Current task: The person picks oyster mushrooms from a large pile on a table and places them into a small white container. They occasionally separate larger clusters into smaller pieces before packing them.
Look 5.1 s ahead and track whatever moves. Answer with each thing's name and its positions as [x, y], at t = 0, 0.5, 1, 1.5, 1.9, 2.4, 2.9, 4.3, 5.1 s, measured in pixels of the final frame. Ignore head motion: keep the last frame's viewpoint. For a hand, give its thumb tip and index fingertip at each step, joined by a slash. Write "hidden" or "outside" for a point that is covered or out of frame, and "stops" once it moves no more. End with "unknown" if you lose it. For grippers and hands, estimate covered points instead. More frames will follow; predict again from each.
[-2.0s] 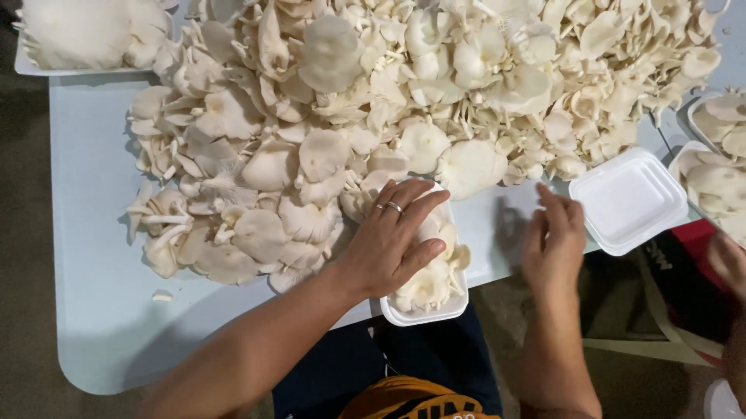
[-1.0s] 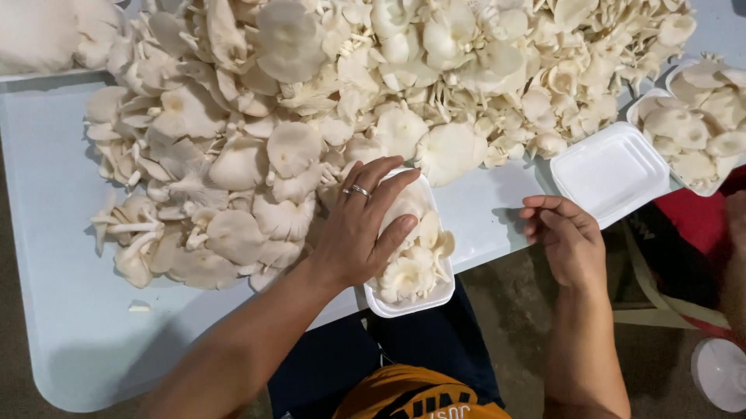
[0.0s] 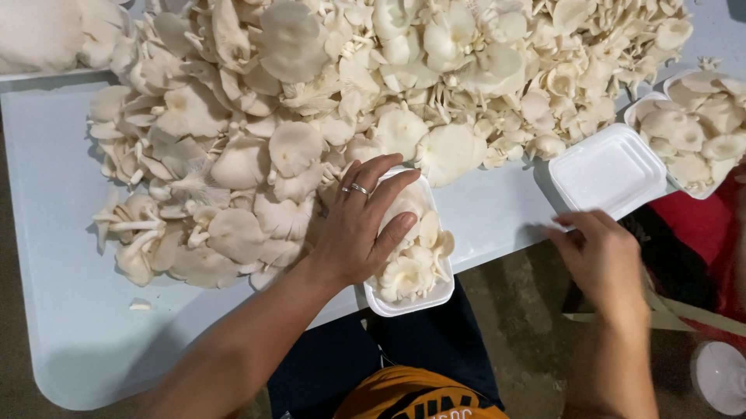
small oyster mushroom piece: hidden [505, 153] [504, 153] [496, 165] [489, 179] [479, 177] [469, 187] [460, 198] [459, 188]
left hand: [410, 215]/[416, 176] [411, 217]/[415, 174] [409, 215]/[415, 173] [411, 214]/[414, 174] [410, 213]/[414, 179] [436, 262]/[442, 216] [434, 261]/[441, 215] [431, 251]/[436, 209] [414, 219]/[420, 195]
right hand: [547, 231]/[558, 219] [515, 159]/[511, 153] [518, 161]/[519, 161] [513, 172]/[511, 166] [504, 180]/[506, 172] [481, 196]/[475, 193] [497, 183]/[494, 175] [458, 215]/[458, 194] [463, 206]/[454, 188]

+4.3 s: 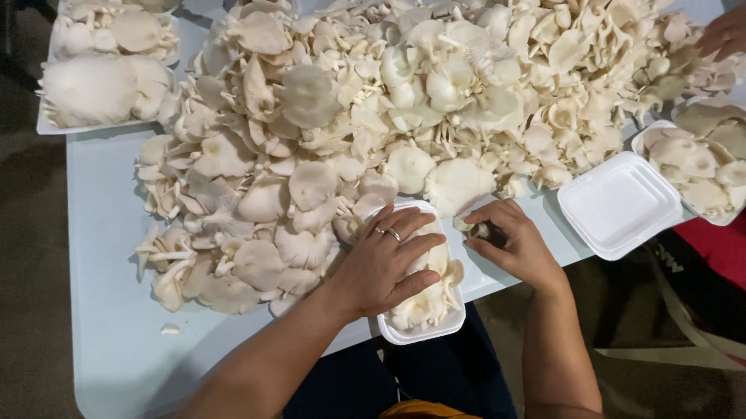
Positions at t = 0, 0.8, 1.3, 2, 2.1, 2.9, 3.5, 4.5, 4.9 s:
small oyster mushroom piece: [469, 227] [467, 218] [465, 219] [464, 222] [464, 222] [468, 223] [487, 218] [429, 285] [450, 272]
left hand: [439, 279]/[443, 238] [421, 248]/[427, 225] [425, 250]/[428, 232] [425, 248]/[428, 231] [425, 249]/[428, 233] [425, 250]/[429, 234] [423, 247]/[425, 232] [429, 269]/[435, 231] [434, 273]/[437, 233]
right hand: [468, 244]/[467, 223] [471, 235]/[462, 218] [473, 219]/[473, 207] [464, 230]/[473, 222] [466, 226]/[473, 219] [470, 228]/[472, 220] [490, 217]/[491, 210] [431, 287]/[427, 281] [456, 266]/[455, 259]

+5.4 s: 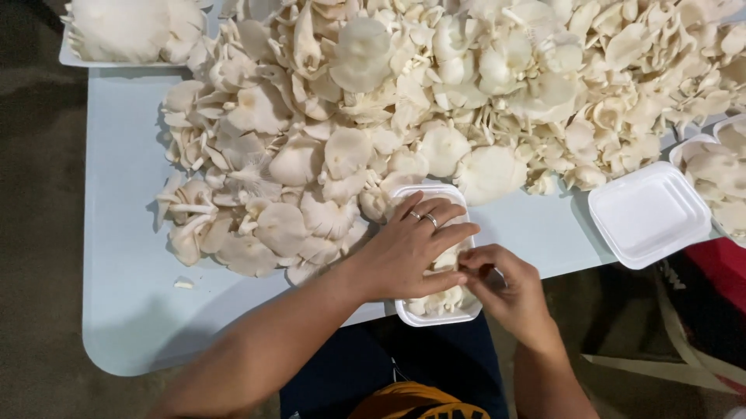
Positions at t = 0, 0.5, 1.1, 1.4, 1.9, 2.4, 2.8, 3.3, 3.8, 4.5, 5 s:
small oyster mushroom piece: [542, 183] [539, 184] [464, 288] [457, 290] [450, 293] hidden hidden hidden hidden hidden hidden
left hand: [467, 282]/[472, 229] [466, 255]/[472, 209] [458, 235]/[459, 205] [465, 271]/[470, 267] [464, 276]/[465, 266] [457, 267]/[464, 262] [458, 267]/[463, 262] [458, 262]/[459, 256] [432, 202]/[446, 188] [427, 200]/[440, 189] [473, 281]/[483, 240]
right hand: [461, 277]/[465, 267] [535, 193]/[534, 177] [467, 301]/[468, 294] [462, 303]/[462, 296] [449, 307]/[450, 300] [489, 308]/[505, 288] [479, 311]/[479, 275] [449, 307]/[455, 269] [488, 302]/[487, 269] [488, 266]/[482, 261] [467, 276]/[463, 267]

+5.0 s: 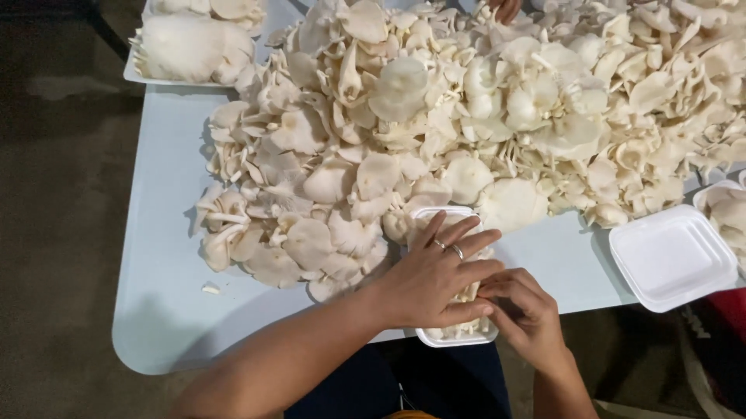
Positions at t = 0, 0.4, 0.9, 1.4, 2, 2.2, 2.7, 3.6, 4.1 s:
round oyster mushroom cap: [460, 251] [459, 251] [457, 252] [466, 263] [476, 270] [483, 259] [480, 248] [491, 250] [489, 249]
left hand: [491, 310]/[502, 269] [462, 258]/[482, 231] [425, 246]/[448, 229] [459, 239]/[477, 229] [449, 259]/[486, 250] [465, 246]/[489, 229] [479, 283]/[478, 244] [453, 280]/[467, 262] [463, 265]/[465, 265]
right hand: [484, 305]/[481, 295] [484, 302]/[484, 294] [494, 310]/[502, 254] [470, 314]/[479, 254] [472, 314]/[474, 253] [474, 316]/[480, 252] [468, 312]/[496, 245] [471, 316]/[514, 254] [466, 315]/[505, 257]

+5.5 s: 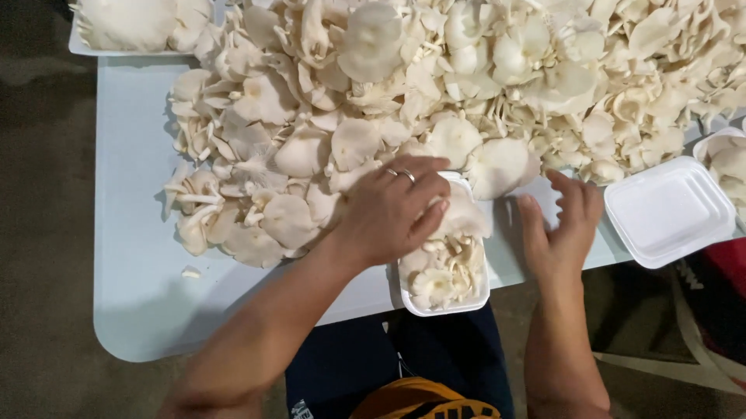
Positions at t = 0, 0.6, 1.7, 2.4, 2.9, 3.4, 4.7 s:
white foam tray with mushrooms: [443, 244] [443, 244] [443, 244] [487, 263] [464, 251] [451, 243] [451, 243]
large flat oyster mushroom cap: [501, 168] [511, 177] stops
left hand: [449, 203]/[449, 190] [401, 176]/[413, 172] [409, 210]/[398, 201] [403, 164]/[421, 154] [450, 231]/[454, 218] [457, 250]/[446, 249] [429, 275]/[421, 257]
right hand: [524, 196]/[550, 171] [526, 183]/[544, 175] [523, 246]/[531, 222] [544, 311]/[535, 279] [511, 304]/[505, 271] [503, 290]/[507, 281] [458, 280]/[494, 210]

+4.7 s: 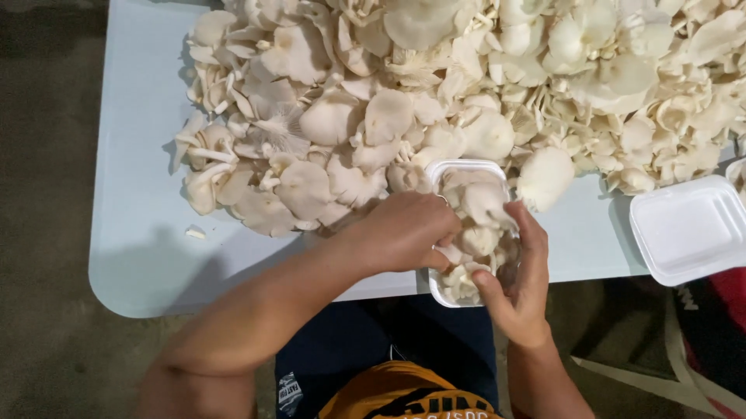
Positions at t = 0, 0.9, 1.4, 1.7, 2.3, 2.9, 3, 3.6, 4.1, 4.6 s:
small oyster mushroom cap: hidden hidden hidden hidden hidden [452, 147] [450, 143] [453, 183] [447, 240] [446, 233]
left hand: [443, 266]/[437, 246] [413, 117]/[426, 115] [438, 150]/[433, 151] [169, 228]/[292, 266] [444, 165]/[440, 153] [461, 154]/[463, 118] [457, 153]/[461, 120] [452, 179]/[472, 165] [443, 241]/[450, 235] [440, 234]/[446, 224]
right hand: [477, 274]/[524, 207] [484, 272]/[527, 216] [525, 274]/[569, 219] [556, 256]/[588, 206] [455, 107]/[453, 93] [454, 162]/[465, 135] [455, 158]/[466, 127] [471, 114]/[467, 112] stops

